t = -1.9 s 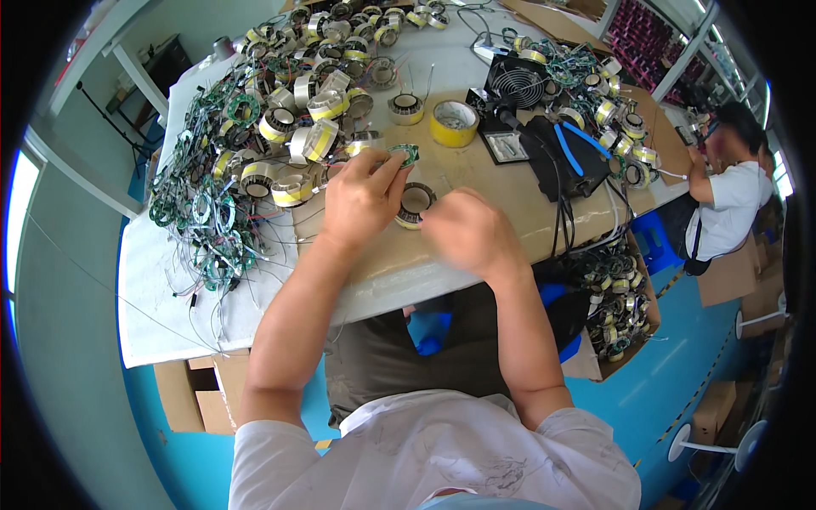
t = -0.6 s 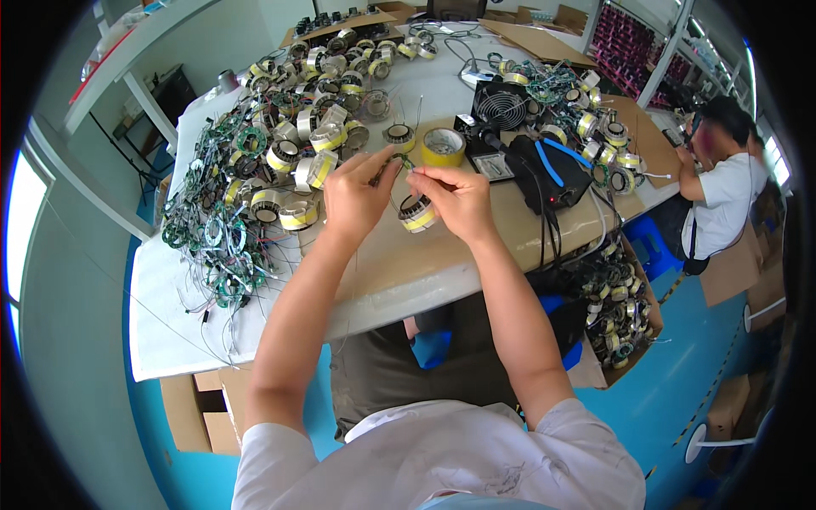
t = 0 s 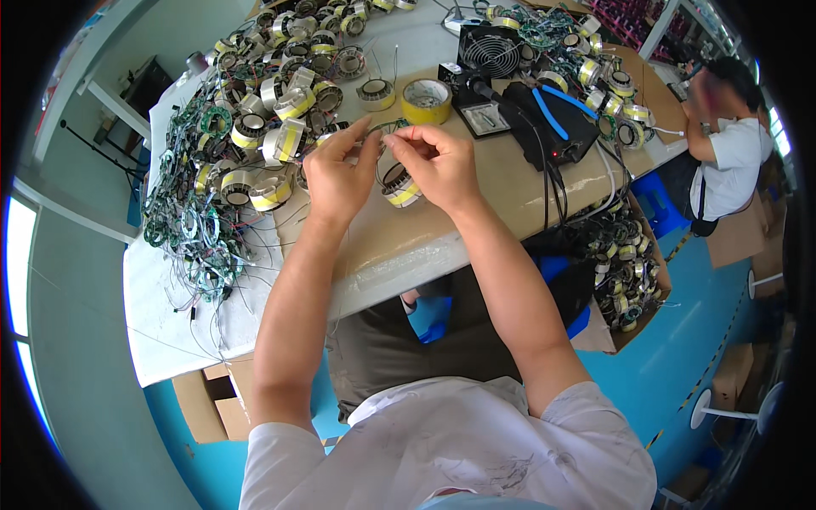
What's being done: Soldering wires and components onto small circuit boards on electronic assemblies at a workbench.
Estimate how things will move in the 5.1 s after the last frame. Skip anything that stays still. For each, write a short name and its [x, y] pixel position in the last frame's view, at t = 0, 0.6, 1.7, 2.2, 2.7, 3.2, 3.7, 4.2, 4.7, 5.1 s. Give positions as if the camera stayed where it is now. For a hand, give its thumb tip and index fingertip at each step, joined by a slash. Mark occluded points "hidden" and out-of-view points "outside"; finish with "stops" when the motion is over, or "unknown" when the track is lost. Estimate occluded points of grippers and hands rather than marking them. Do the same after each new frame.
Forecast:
green ring circuit board with wires: [393, 127] [396, 129] [397, 131] [391, 133] [393, 130] [393, 128] [395, 128] [396, 127] [398, 126] [414, 143]
yellow-taped motor stator: [402, 186] [403, 189] [404, 190] [402, 186] [401, 186] [399, 187] [398, 189] [398, 190] [412, 172] [413, 179]
left hand: [375, 138]/[370, 123] [378, 142]/[375, 128] [381, 145]/[377, 132] [379, 135]/[377, 137] [377, 135]/[375, 135] [375, 134]/[374, 133] [378, 133]/[376, 133] [380, 135]/[378, 133] [395, 145]/[394, 134] [407, 161]/[408, 149]
right hand: [392, 141]/[395, 137] [391, 142]/[396, 141] [393, 146]/[396, 142] [397, 139]/[401, 132] [402, 135]/[403, 125] [400, 135]/[402, 129] [399, 136]/[406, 132] [399, 136]/[405, 131] [416, 137]/[421, 137] [440, 123]/[435, 128]

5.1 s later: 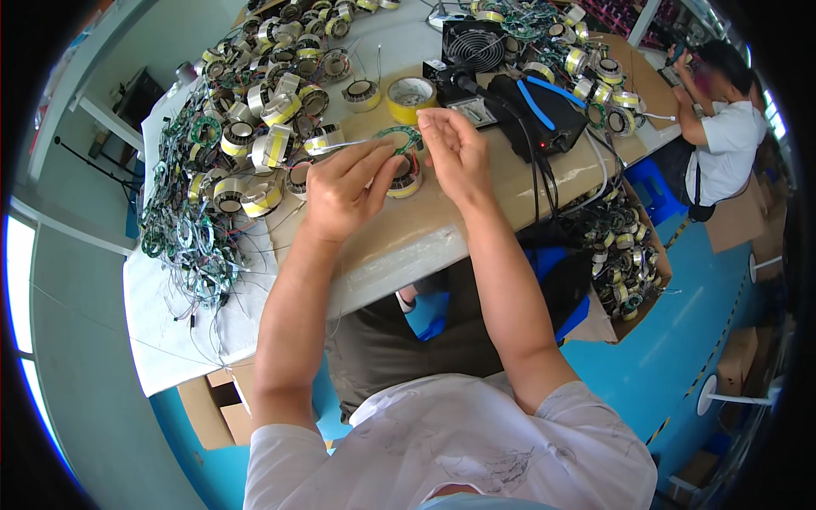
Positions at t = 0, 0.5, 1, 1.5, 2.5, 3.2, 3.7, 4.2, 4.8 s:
black soldering iron: [468, 85] [468, 85] [468, 85] [468, 85] [468, 85] [479, 92] [486, 169] [474, 181] [471, 182]
left hand: [393, 157]/[393, 146] [394, 158]/[385, 135] [352, 140]/[342, 137] [361, 146]/[356, 149] [383, 150]/[379, 148] [382, 152]/[377, 152] [377, 151]/[375, 150] stops
right hand: [424, 118]/[421, 123] [412, 129]/[407, 122] [413, 128]/[408, 121] [413, 128]/[409, 120] [414, 129]/[409, 122] [487, 83]/[480, 89] [526, 179]/[510, 159] [506, 186]/[496, 174] [505, 187]/[494, 174]

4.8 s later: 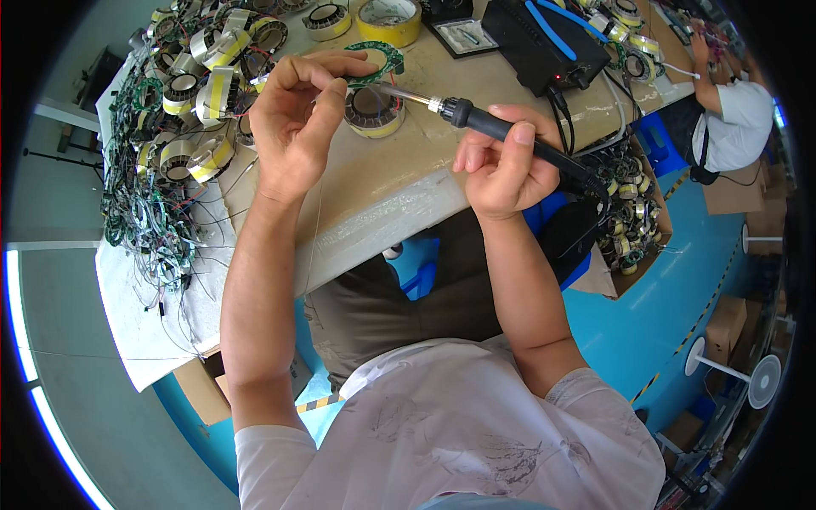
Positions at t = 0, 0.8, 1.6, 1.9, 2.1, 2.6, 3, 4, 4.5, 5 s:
green ring circuit board with wires: [374, 62] [374, 62] [352, 66] [353, 63] [360, 60] [370, 64] stops
black soldering iron: [472, 117] [485, 67] [368, 34] [370, 32] [392, 23] [502, 77] [495, 103] [487, 103] [486, 103] [500, 94]
right hand: [517, 125]/[502, 108] [509, 80]/[496, 61] [374, 81]/[361, 60] [382, 74]/[359, 61] [399, 68]/[380, 49] [536, 98]/[516, 66] [534, 105]/[508, 92] [523, 102]/[501, 91] [521, 103]/[500, 91] [539, 100]/[512, 84]

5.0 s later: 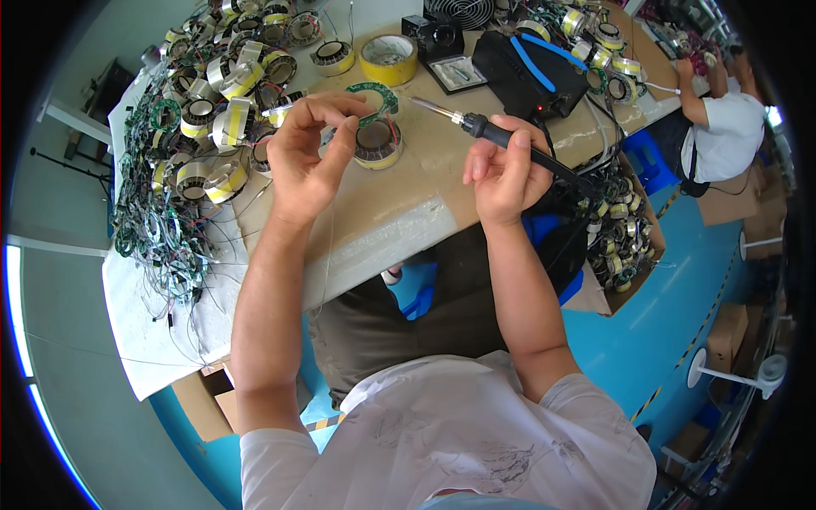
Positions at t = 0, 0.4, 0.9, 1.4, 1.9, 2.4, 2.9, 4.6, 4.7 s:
green ring circuit board with wires: [371, 102] [379, 98] [362, 103] [560, 6] hidden hidden hidden hidden hidden
yellow-taped motor stator: [376, 143] [376, 143] [376, 143] [541, 67] hidden hidden hidden hidden hidden
yellow-taped motor stator: [333, 57] [333, 57] [333, 57] [333, 57] [333, 57] [333, 57] hidden [366, 136] [374, 132]
black soldering iron: [486, 129] [481, 53] [457, 43] stops
green ring circuit board with wires: hidden hidden hidden hidden hidden hidden hidden [86, 123] [109, 120]
thin solder wire: [331, 242] [334, 252] [324, 251] [313, 245] [309, 208] [305, 167] [303, 123] hidden hidden
left hand: [353, 124]/[348, 124] [367, 122]/[359, 123] [345, 127]/[339, 130] [279, 100]/[286, 107] [341, 101]/[354, 93] [391, 117]/[380, 138] [336, 120]/[329, 144] [114, 122]/[109, 128] [117, 111]/[111, 118]
right hand: [520, 133]/[497, 118] [482, 53]/[478, 49] [383, 146]/[396, 128] [568, 24]/[563, 32] [610, 59]/[614, 54] [586, 24]/[589, 23] [352, 69]/[356, 69] [364, 165]/[369, 147] [374, 161]/[380, 142]

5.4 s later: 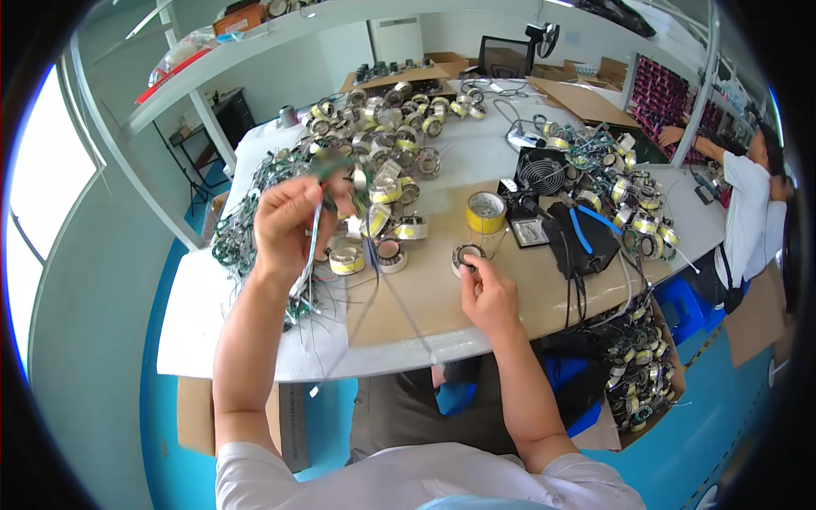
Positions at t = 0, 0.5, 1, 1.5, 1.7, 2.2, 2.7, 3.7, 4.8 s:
yellow-taped motor stator: [468, 259] [468, 258] [469, 257] [469, 257] [464, 256] [457, 278] stops
green ring circuit board with wires: [331, 173] [464, 260] [460, 290] [441, 261] [434, 257] [424, 239] [432, 228] [440, 232] [441, 231]
left hand: [309, 185]/[340, 189] [436, 255]/[460, 260] [458, 296]/[459, 285] [434, 260]/[435, 254] [429, 254]/[429, 249] [418, 240]/[415, 233] [426, 236]/[427, 222] [426, 244]/[431, 228] [427, 243]/[431, 226]
right hand: [463, 275]/[467, 262] [481, 274]/[470, 260] [473, 298]/[469, 293] [464, 271]/[509, 236] [458, 269]/[493, 227] [474, 266]/[471, 228] [442, 240]/[438, 231] [444, 241]/[443, 236] [441, 244]/[441, 237]

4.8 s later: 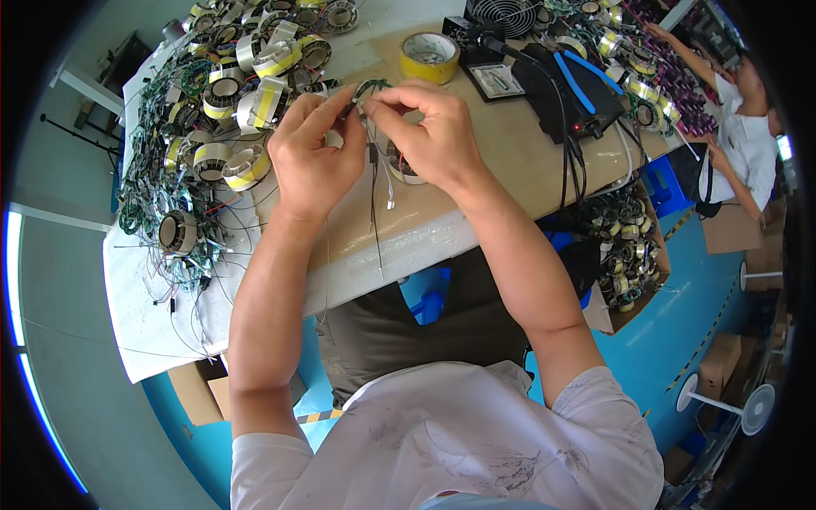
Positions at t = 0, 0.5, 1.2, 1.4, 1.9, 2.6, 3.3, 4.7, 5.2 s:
green ring circuit board with wires: [370, 92] [375, 90] [375, 91] [376, 92] [374, 94] [360, 100] [361, 86] [386, 95] [389, 98]
left hand: [351, 113]/[352, 88] [354, 113]/[359, 89] [356, 112]/[358, 88] [357, 114]/[359, 90] [357, 119]/[361, 92] [345, 115]/[344, 93] [347, 99]/[347, 74] [359, 114]/[366, 89] [370, 115]/[370, 104]
right hand: [373, 110]/[372, 100] [373, 109]/[374, 106] [376, 110]/[376, 103] [378, 111]/[377, 103] [371, 122]/[379, 111] [418, 102]/[419, 92] [433, 128]/[419, 127] unknown

